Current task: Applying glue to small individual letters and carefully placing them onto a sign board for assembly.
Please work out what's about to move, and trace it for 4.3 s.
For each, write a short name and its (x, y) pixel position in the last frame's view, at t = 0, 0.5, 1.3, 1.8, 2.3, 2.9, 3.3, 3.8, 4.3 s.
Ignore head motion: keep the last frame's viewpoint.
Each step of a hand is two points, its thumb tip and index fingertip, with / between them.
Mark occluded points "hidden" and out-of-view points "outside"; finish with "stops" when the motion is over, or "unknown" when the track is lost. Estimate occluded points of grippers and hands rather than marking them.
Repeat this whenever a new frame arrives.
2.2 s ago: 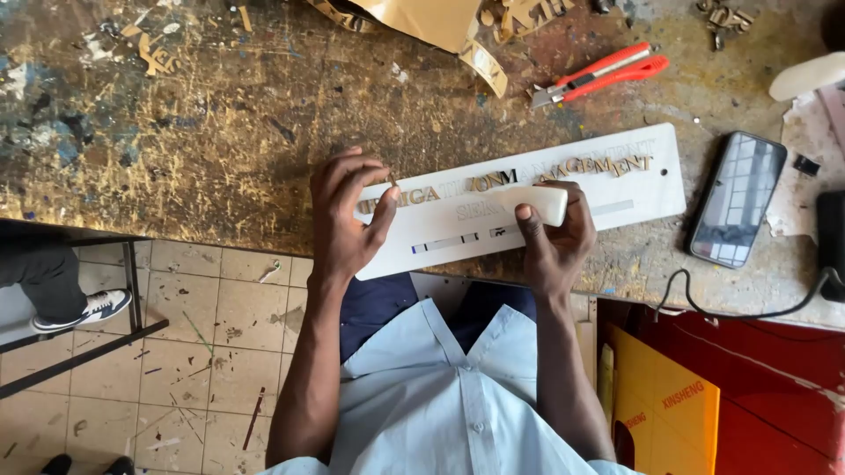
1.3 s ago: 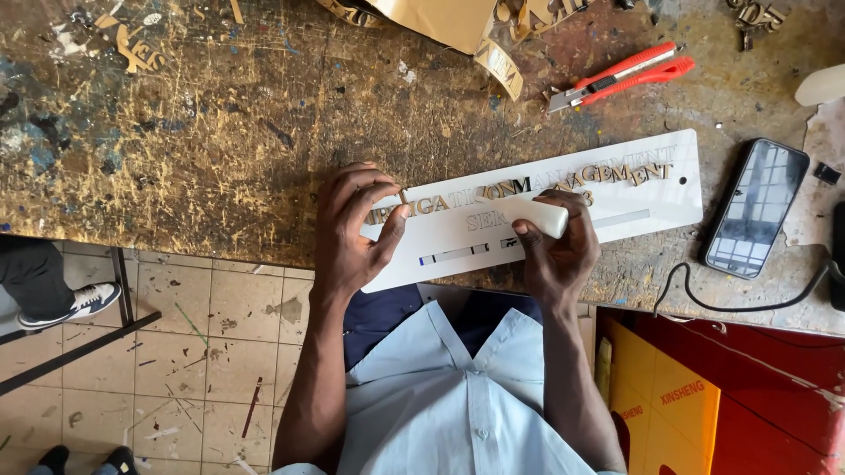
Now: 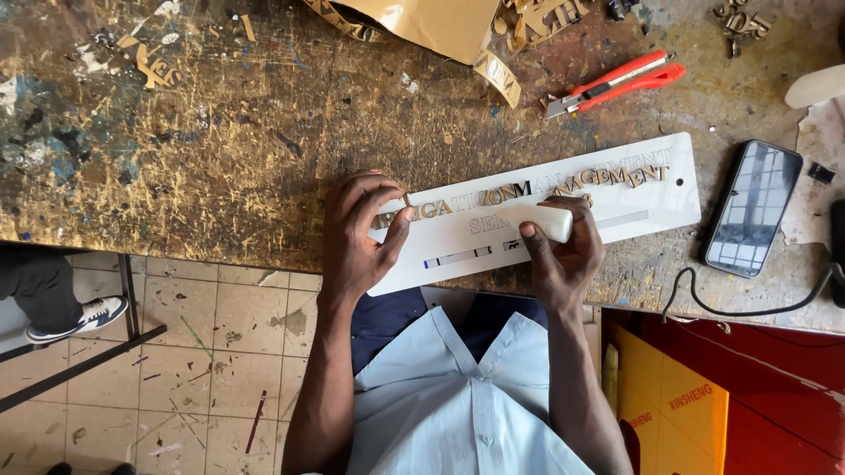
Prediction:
small white glue bottle: (541, 222) (535, 219) (547, 217) (558, 216) (561, 185) (518, 138) stops
small gold letter T: (407, 201) (408, 200) (409, 200) (408, 200) (438, 211) (467, 213) (469, 209) (463, 204) (464, 203)
left hand: (410, 208)/(403, 196) (412, 207)/(406, 195) (411, 207)/(406, 194) (409, 207)/(404, 194) (443, 220)/(435, 208) (468, 223)/(463, 209) (470, 219)/(467, 204) (462, 215)/(456, 201) (460, 215)/(455, 201)
right hand: (527, 226)/(542, 211) (516, 225)/(536, 205) (530, 221)/(549, 207) (545, 220)/(564, 206) (553, 199)/(579, 171) (518, 205)/(527, 193) (484, 208)/(479, 206) (477, 197)/(473, 198) (476, 199)/(471, 198)

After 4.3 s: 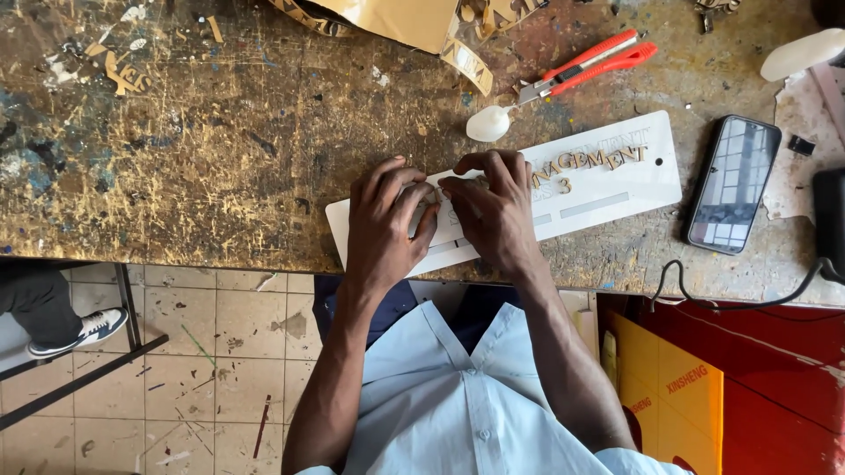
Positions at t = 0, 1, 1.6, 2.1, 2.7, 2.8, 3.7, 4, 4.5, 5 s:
left hand: (435, 204)/(429, 191) (434, 204)/(431, 191) (429, 205)/(430, 190) (432, 203)/(431, 188) (434, 202)/(431, 188) (434, 201)/(432, 188) (434, 202)/(432, 187) (433, 204)/(432, 186) (435, 203)/(434, 185) (411, 222)/(416, 207)
right hand: (447, 187)/(443, 187) (462, 217)/(443, 205) (463, 215)/(447, 201) (459, 216)/(444, 200) (457, 215)/(442, 200) (457, 215)/(443, 201) (460, 216)/(444, 201) (461, 216)/(444, 201) (461, 215)/(445, 201) (464, 208)/(451, 200)

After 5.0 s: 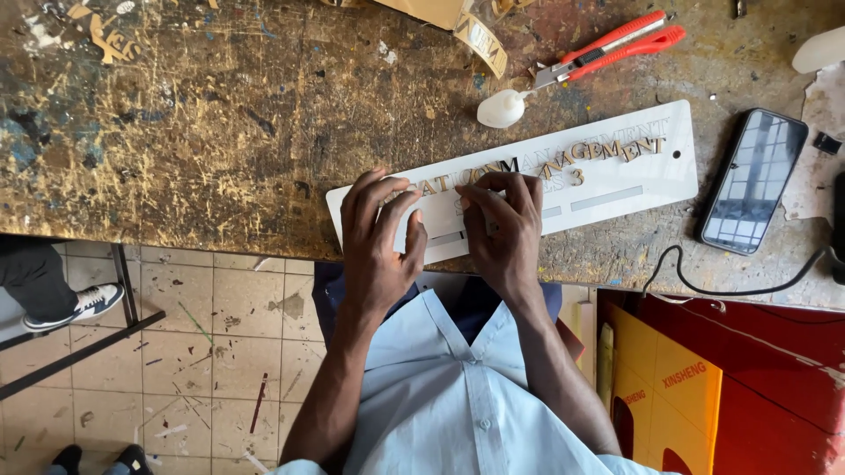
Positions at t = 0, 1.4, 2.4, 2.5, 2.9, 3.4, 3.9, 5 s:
white sign board: (512, 189) (492, 207) stops
left hand: (415, 211)/(421, 196) (394, 197)/(394, 177) (423, 189)/(424, 171) stops
right hand: (471, 199)/(458, 189) (498, 208)/(487, 201) (488, 205)/(476, 195) stops

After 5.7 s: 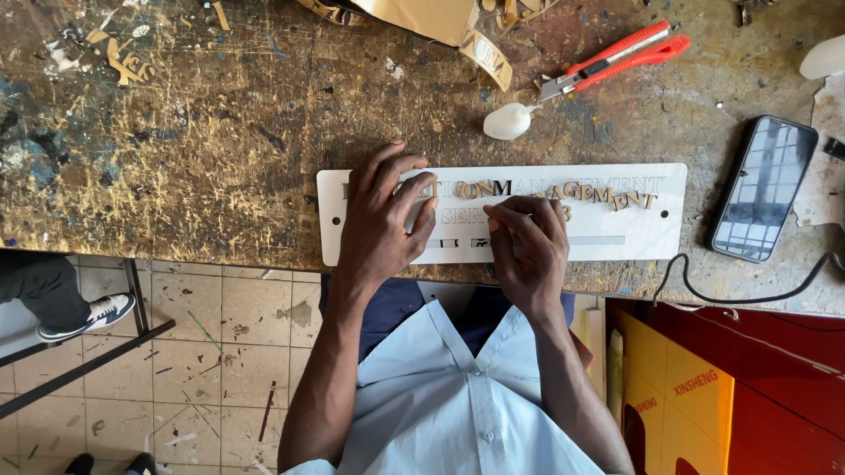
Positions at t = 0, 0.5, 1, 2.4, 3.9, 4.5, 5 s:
small white glue bottle: (507, 121) (507, 121) (503, 125) (518, 222) stops
small gold letter I: (456, 189) (456, 189) hidden (415, 192) stops
left hand: (431, 200)/(434, 182) (439, 205)/(442, 184) (456, 198)/(460, 183) (418, 204)/(410, 185) (419, 203)/(413, 183) stops
right hand: (496, 213)/(484, 204) (505, 218)/(493, 210) (506, 142)/(517, 109) (509, 228)/(527, 214) stops

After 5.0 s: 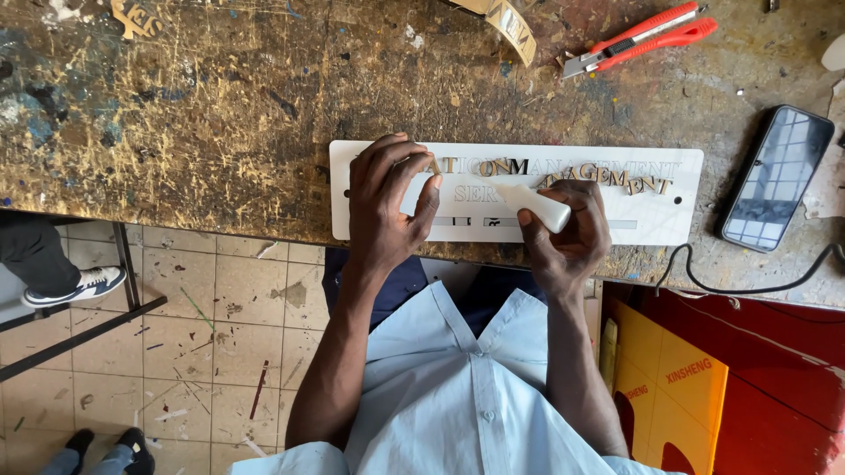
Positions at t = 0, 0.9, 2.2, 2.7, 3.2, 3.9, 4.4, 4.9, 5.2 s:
small white glue bottle: (535, 206) (570, 197) (563, 192) stops
small gold letter I: (436, 166) (460, 165) stops
left hand: (438, 177)/(434, 158) (460, 174)/(460, 159) (462, 175)/(464, 157) (455, 178)/(464, 159) stops
right hand: (523, 210)/(543, 197) (564, 204)/(584, 189) stops

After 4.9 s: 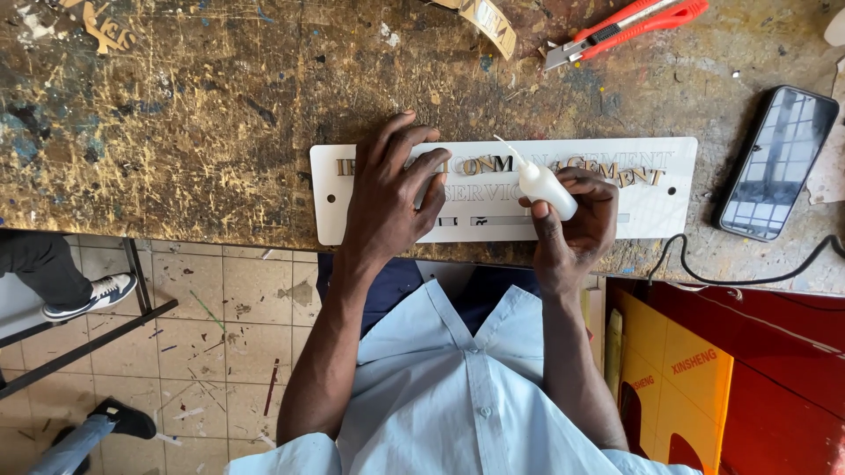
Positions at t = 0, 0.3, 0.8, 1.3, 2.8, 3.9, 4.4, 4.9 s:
small white glue bottle: (547, 190) (548, 189) (548, 190) (548, 191) (556, 191) (532, 196) stops
small gold letter O: (469, 166) (469, 166) (469, 166) (469, 166) (445, 174) (436, 173) stops
right hand: (542, 206)/(569, 189) (544, 205)/(571, 188) (545, 205)/(571, 188) (544, 205)/(571, 188) (538, 197)/(570, 185) (519, 203)/(541, 187) stops

